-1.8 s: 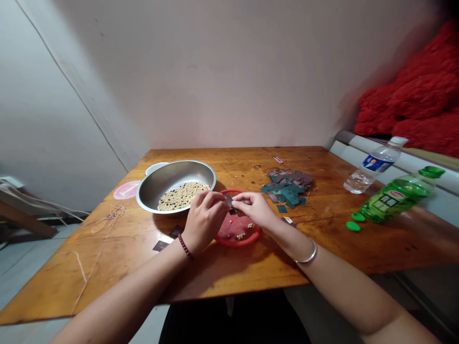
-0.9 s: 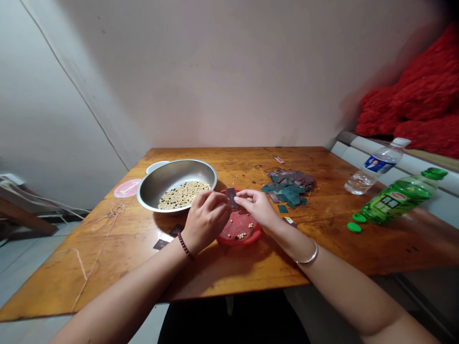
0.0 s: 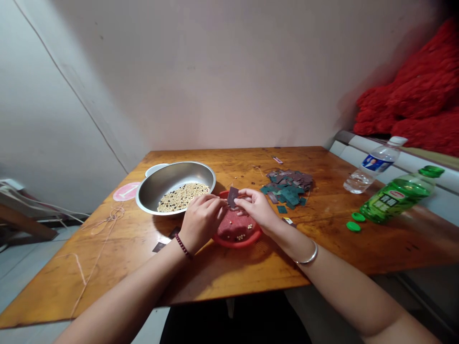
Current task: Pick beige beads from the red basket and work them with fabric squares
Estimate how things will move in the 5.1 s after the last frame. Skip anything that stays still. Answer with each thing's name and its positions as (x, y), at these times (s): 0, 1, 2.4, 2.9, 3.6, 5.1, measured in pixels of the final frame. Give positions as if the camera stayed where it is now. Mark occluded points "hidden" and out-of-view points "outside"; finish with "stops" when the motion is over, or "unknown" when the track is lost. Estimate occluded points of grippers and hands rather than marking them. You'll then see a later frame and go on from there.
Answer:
dark brown fabric square: (232, 198) (230, 208) stops

